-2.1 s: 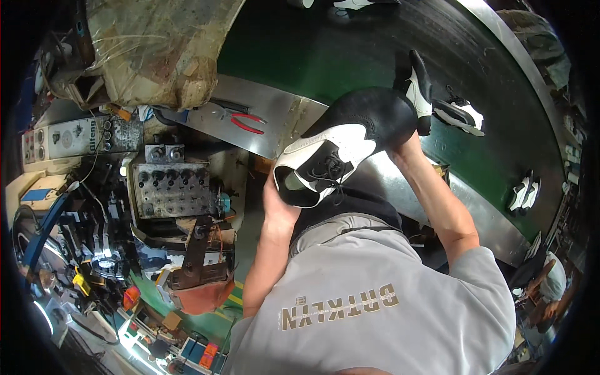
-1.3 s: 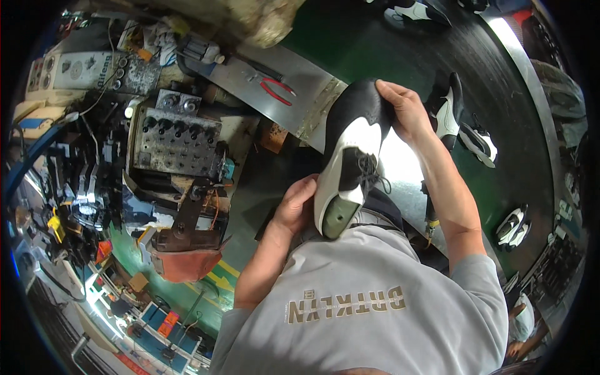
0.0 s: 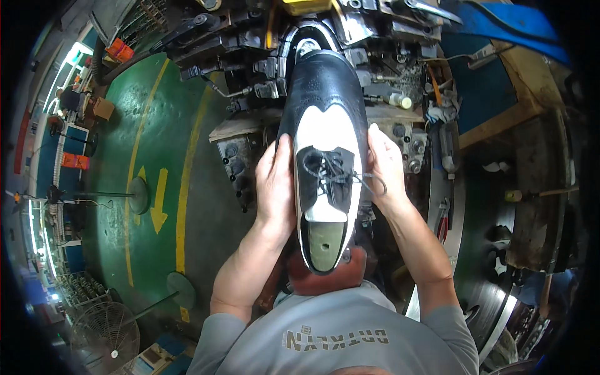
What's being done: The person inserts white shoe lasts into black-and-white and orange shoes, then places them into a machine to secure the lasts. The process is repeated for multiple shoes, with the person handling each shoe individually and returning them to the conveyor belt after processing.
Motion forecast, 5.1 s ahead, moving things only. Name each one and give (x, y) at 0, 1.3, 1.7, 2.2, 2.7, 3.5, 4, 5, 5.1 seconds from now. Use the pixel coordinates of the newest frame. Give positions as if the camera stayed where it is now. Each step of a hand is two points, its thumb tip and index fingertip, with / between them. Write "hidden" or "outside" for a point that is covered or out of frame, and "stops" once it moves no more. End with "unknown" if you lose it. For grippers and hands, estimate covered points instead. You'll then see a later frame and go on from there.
black-and-white laced shoe: (325, 155) (315, 101) (316, 102) (315, 101) (314, 100) (316, 106) stops
green shoe last: (324, 244) (314, 158) (312, 160) (312, 160) (314, 163) stops
left hand: (285, 138)/(305, 134) (280, 88)/(298, 89) (280, 92)/(298, 95) (286, 109)/(302, 107) (285, 129)/(309, 126) (223, 166)/(217, 152) (257, 195)/(251, 177) (245, 187)/(245, 171) (245, 188)/(244, 172)
right hand: (374, 127)/(357, 135) (354, 92)/(343, 93) (353, 93)/(342, 94) (354, 98)/(337, 98) (352, 101)/(323, 107) (417, 155)/(418, 152) (403, 200)/(405, 196) (370, 248)/(367, 244) (374, 255)/(370, 252)

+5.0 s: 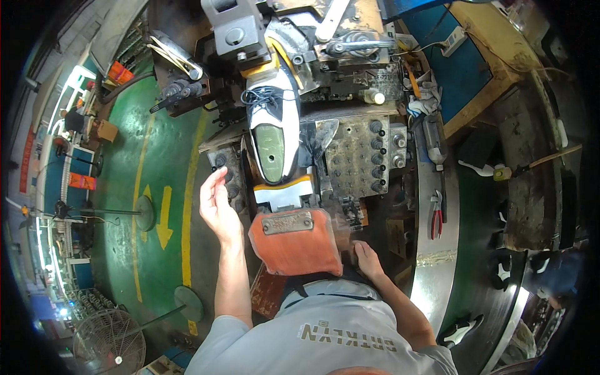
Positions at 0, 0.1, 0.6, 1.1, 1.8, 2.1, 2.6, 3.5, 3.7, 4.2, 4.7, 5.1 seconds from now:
black-and-white laced shoe: (273, 108) (273, 108) (273, 108) (268, 104) (269, 108) (274, 109) (271, 109) (446, 258) (456, 270) (475, 313) (499, 312) (499, 312)
green shoe last: (270, 152) (270, 152) (270, 152) (260, 130) (262, 134) (267, 135) (260, 134) hidden hidden hidden hidden hidden
black-and-white laced shoe: (502, 270) (502, 270) (502, 270) (502, 270) (502, 270) (502, 270) (502, 270) (502, 270) (502, 270) (502, 270) (502, 270) (497, 282)
left hand: (221, 185)/(220, 171) (218, 184)/(217, 171) (261, 137)/(230, 121) (280, 130)/(235, 109) (283, 134)/(244, 114) (288, 135)/(249, 115) (276, 129)/(246, 115) (406, 280)/(407, 247) (420, 277)/(416, 261) (439, 293)/(439, 286) (456, 285)/(454, 281) (477, 284)/(477, 279)
right hand: (358, 245)/(356, 242) (362, 252)/(359, 249) (384, 270)/(381, 266) (381, 273)/(380, 267) (377, 272)/(376, 266) (377, 272)/(377, 266) (377, 271)/(376, 265) (413, 302)/(430, 259) (427, 289)/(437, 268) (460, 315)/(459, 313) (489, 293)/(494, 291) (495, 279)/(497, 280)

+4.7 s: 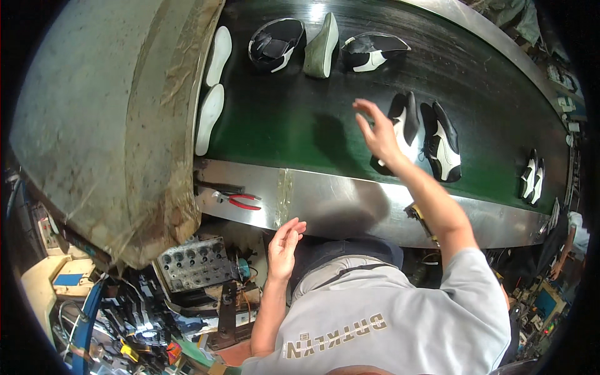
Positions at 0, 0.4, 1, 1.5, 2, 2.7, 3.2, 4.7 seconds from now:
black-and-white laced shoe: (373, 53) (373, 56) (305, 209) (269, 245) (312, 199) (327, 207) (326, 215) (175, 336)
green shoe last: (322, 47) (322, 47) (332, 46) (350, 128) (360, 152) (291, 259) (311, 273) (192, 366)
left hand: (294, 231)/(297, 219) (298, 201)/(299, 186) (290, 243)/(292, 226) (272, 262)/(269, 254) (265, 245)/(273, 244) (273, 243)/(280, 232) (284, 260)/(297, 252) (174, 354)/(171, 347)
right hand: (360, 117)/(361, 102) (351, 82)/(355, 76) (320, 58)/(340, 56) (343, 105)/(358, 93) (361, 134)/(360, 118) (366, 152)/(343, 154) (323, 159)/(317, 158) (157, 331)/(165, 334)

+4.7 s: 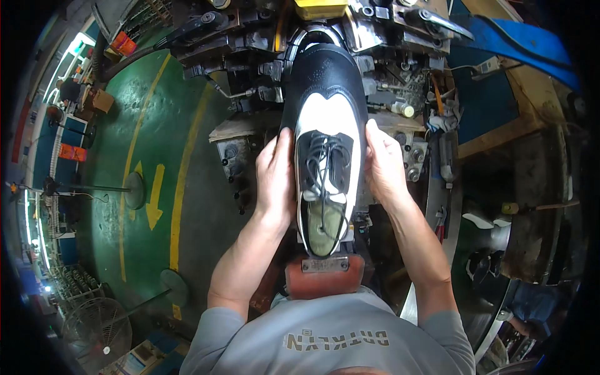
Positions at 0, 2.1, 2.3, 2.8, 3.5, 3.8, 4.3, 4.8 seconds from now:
black-and-white laced shoe: (324, 145) (318, 108) (320, 111) (317, 123) stops
green shoe last: (323, 227) (316, 171) (320, 173) stops
left hand: (284, 133)/(306, 131) (283, 100)/(305, 101) (284, 103)/(307, 103) (265, 138)/(281, 136) (294, 215)/(305, 217) (308, 239)/(315, 236) (290, 252)/(292, 250) (341, 272)/(339, 273)
right hand: (370, 124)/(358, 140) (352, 91)/(331, 98) (357, 91)/(330, 98) (409, 148)/(411, 146) (375, 230)/(377, 229) (364, 247)/(363, 248) (340, 259)/(339, 257) (377, 280)/(374, 278)

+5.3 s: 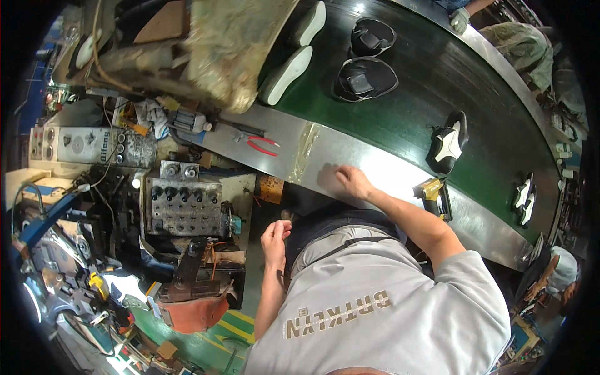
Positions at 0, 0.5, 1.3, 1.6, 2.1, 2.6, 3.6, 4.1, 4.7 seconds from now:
black-and-white laced shoe: (366, 80) (364, 85) (286, 164) (289, 162) (347, 159) (342, 160) (328, 192) (313, 187) (276, 236)
green shoe last: (286, 75) (286, 75) (291, 88) (330, 90) (316, 136) (298, 192) (302, 218) (304, 230) (306, 280)
left hand: (278, 221)/(287, 222) (279, 183)/(282, 180) (289, 215)/(282, 197) (296, 193)/(295, 189) (285, 176)/(295, 176) (284, 173)/(297, 162) (286, 223)/(297, 210) (276, 228)/(280, 219) (247, 236)/(259, 233)
right hand: (338, 175)/(338, 173) (343, 105)/(349, 107) (301, 64)/(310, 65) (340, 72)/(350, 63) (397, 117)/(386, 113) (385, 127)/(372, 127) (354, 118)/(339, 129) (328, 127)/(321, 129) (244, 171)/(246, 180)

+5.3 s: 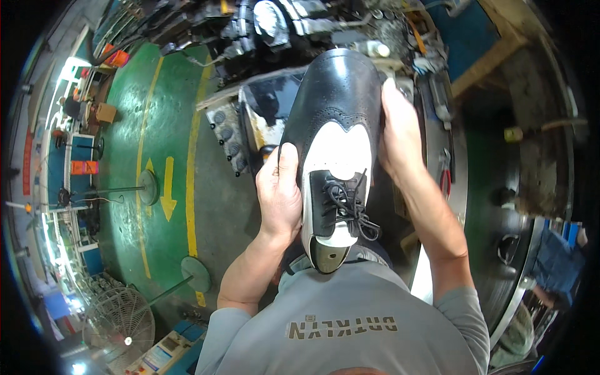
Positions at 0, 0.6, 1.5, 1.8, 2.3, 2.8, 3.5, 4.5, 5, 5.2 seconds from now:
black-and-white laced shoe: (269, 151) (269, 151) (269, 151) (269, 151) (269, 151) (269, 151) (269, 151) (250, 174) (240, 185) (203, 230)
black-and-white laced shoe: (336, 159) (266, 56) (270, 46) stops
green shoe last: (329, 256) (259, 103) (264, 83) (267, 89) stops
left hand: (286, 147)/(309, 141) (240, 58)/(260, 56) (244, 47)/(261, 46) (247, 50)/(263, 48) (249, 50)/(273, 49) (244, 53)/(268, 53) (215, 126)/(207, 124) (300, 169)/(294, 160) (251, 189)/(244, 172) (191, 215)/(189, 197)
right hand: (388, 84)/(365, 86) (318, 41)/(311, 51) (313, 35)/(305, 39) (313, 37)/(305, 41) (309, 37)/(299, 41) (306, 32)/(286, 42) (401, 128)/(395, 130) (377, 179)/(373, 178) (388, 188)/(382, 190) (400, 179)/(391, 177)

